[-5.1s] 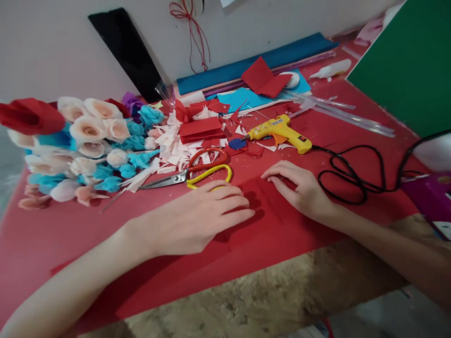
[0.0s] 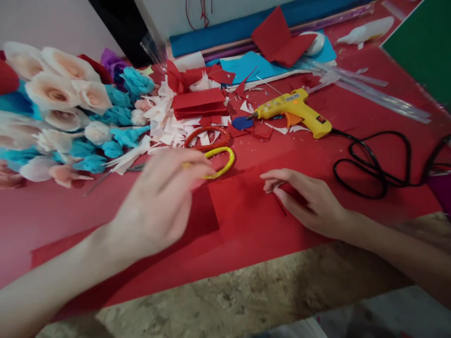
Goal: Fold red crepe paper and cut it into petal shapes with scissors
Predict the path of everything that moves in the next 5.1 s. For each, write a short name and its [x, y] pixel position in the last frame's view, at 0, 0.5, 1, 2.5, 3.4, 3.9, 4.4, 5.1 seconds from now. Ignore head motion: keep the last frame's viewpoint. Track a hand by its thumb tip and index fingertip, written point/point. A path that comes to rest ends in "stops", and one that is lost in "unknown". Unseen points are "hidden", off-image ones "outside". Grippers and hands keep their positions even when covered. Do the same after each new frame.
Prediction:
red crepe paper strip: [243, 208] [245, 212] [243, 214] [173, 240] [173, 194] [177, 186] [191, 224] [180, 203]
left hand: [194, 189]/[218, 178] [232, 234]/[240, 198] [231, 232]/[241, 198] [186, 202]/[196, 191] [145, 163]/[170, 160] [161, 170]/[176, 167] unknown
right hand: [279, 192]/[264, 180] [270, 195]/[254, 170] [255, 221]/[249, 179] [254, 156]/[223, 144] [182, 157]/[179, 137] [191, 163]/[179, 148] [215, 155]/[184, 160] [205, 127]/[194, 152]

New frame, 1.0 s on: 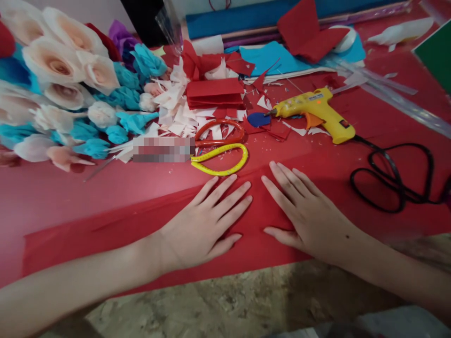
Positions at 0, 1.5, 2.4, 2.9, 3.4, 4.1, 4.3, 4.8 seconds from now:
red crepe paper strip: [252, 216] [185, 242] [191, 193] [196, 185] [209, 229] [196, 203] [199, 173] [207, 188]
left hand: [239, 234]/[251, 199] [204, 203]/[211, 190] [166, 156]/[189, 153] [180, 165]/[195, 162] unknown
right hand: [264, 224]/[261, 180] [292, 159]/[262, 143] [210, 153]/[204, 128] [217, 160]/[203, 142] [244, 153]/[213, 157] [239, 120]/[219, 147] [265, 79]/[233, 108] [245, 110]/[238, 96]

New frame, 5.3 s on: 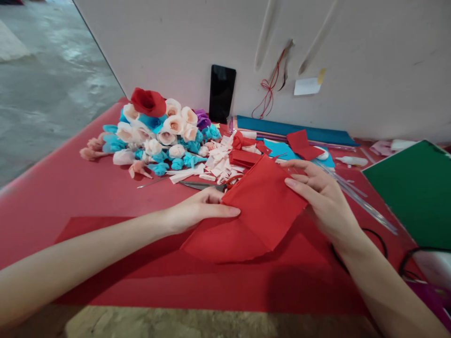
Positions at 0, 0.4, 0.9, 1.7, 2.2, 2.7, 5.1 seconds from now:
red crepe paper strip: [250, 214] [256, 217] [258, 205] [244, 249] [211, 265] [216, 264] [207, 245]
left hand: [243, 211]/[243, 216] [244, 219]/[248, 226] [245, 216]/[248, 220] [251, 233]/[251, 230] [195, 257]/[205, 236] [185, 260]/[198, 234] [175, 236]/[201, 232]
right hand: [288, 178]/[280, 166] [285, 179]/[282, 169] [308, 168]/[290, 160] [272, 223]/[264, 218] [270, 249]/[274, 227] [282, 251]/[273, 243] [269, 264]/[250, 242]

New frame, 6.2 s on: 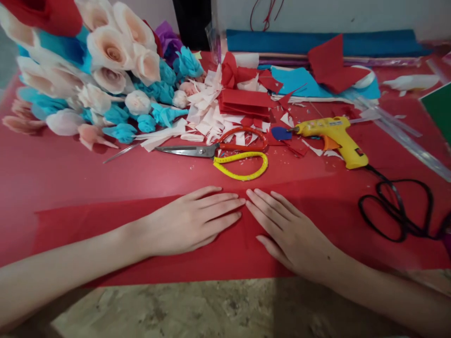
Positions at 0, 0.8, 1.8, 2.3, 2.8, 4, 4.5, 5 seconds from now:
red crepe paper strip: [222, 239] [225, 242] [236, 252] [241, 251] [248, 246] [260, 244] [257, 244] [246, 238]
left hand: [220, 228]/[236, 218] [216, 229]/[239, 217] [217, 241]/[249, 240] [221, 244]/[248, 239] [272, 224]/[276, 223] [274, 221]/[286, 212] [273, 220]/[286, 213] [279, 193]/[300, 190]
right hand: [261, 231]/[245, 204] [260, 232]/[248, 203] [265, 260]/[275, 208] [310, 229]/[310, 208] [301, 239]/[294, 218] [319, 216]/[309, 199] [319, 211]/[314, 206] [289, 220]/[302, 206]

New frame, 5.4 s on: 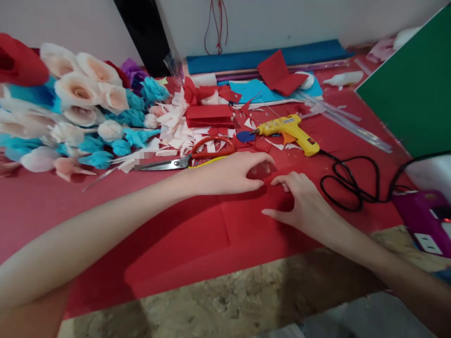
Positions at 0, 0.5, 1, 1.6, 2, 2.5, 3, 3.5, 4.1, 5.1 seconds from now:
red crepe paper strip: [208, 230] [213, 229] [214, 224] [214, 224] [215, 225] [218, 218] [220, 219] [219, 221] [218, 220] [221, 224]
left hand: [260, 181]/[276, 172] [265, 186]/[266, 185] [255, 192]/[257, 182] [255, 195]/[261, 179] [254, 196]/[260, 182] [255, 193]/[257, 176] [256, 195]/[261, 177] [256, 195]/[262, 178] [255, 193]/[269, 166] [256, 198]/[275, 169]
right hand: [264, 208]/[272, 186] [262, 209]/[274, 197] [266, 198]/[282, 206] [267, 198]/[277, 206] [268, 198]/[280, 206] [291, 186]/[290, 201] [298, 181]/[294, 181] [282, 197]/[273, 192] [293, 188]/[284, 178] [280, 203]/[267, 191]

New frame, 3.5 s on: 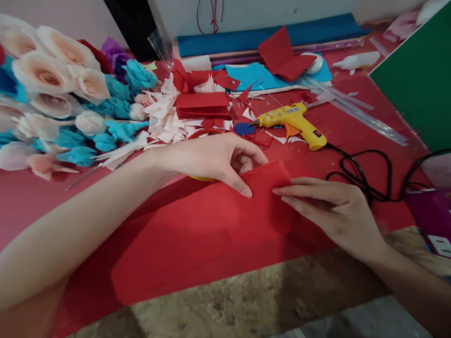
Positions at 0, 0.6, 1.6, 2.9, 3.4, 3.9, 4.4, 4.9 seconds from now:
red crepe paper strip: [211, 225] [211, 224] [214, 229] [213, 229] [214, 227] [215, 229] [196, 207] [213, 217]
left hand: [253, 197]/[260, 176] [252, 194]/[268, 163] [254, 200]/[276, 166] [253, 199]/[277, 171] [262, 193]/[263, 173] [283, 177]/[269, 181] [261, 141]/[250, 145] [271, 165]/[256, 168]
right hand: [284, 198]/[272, 193] [296, 189]/[286, 177] [281, 205]/[266, 191] [283, 215]/[285, 162] [295, 186]/[278, 192] [291, 188]/[276, 194] [300, 187]/[291, 202] [294, 188]/[277, 200]

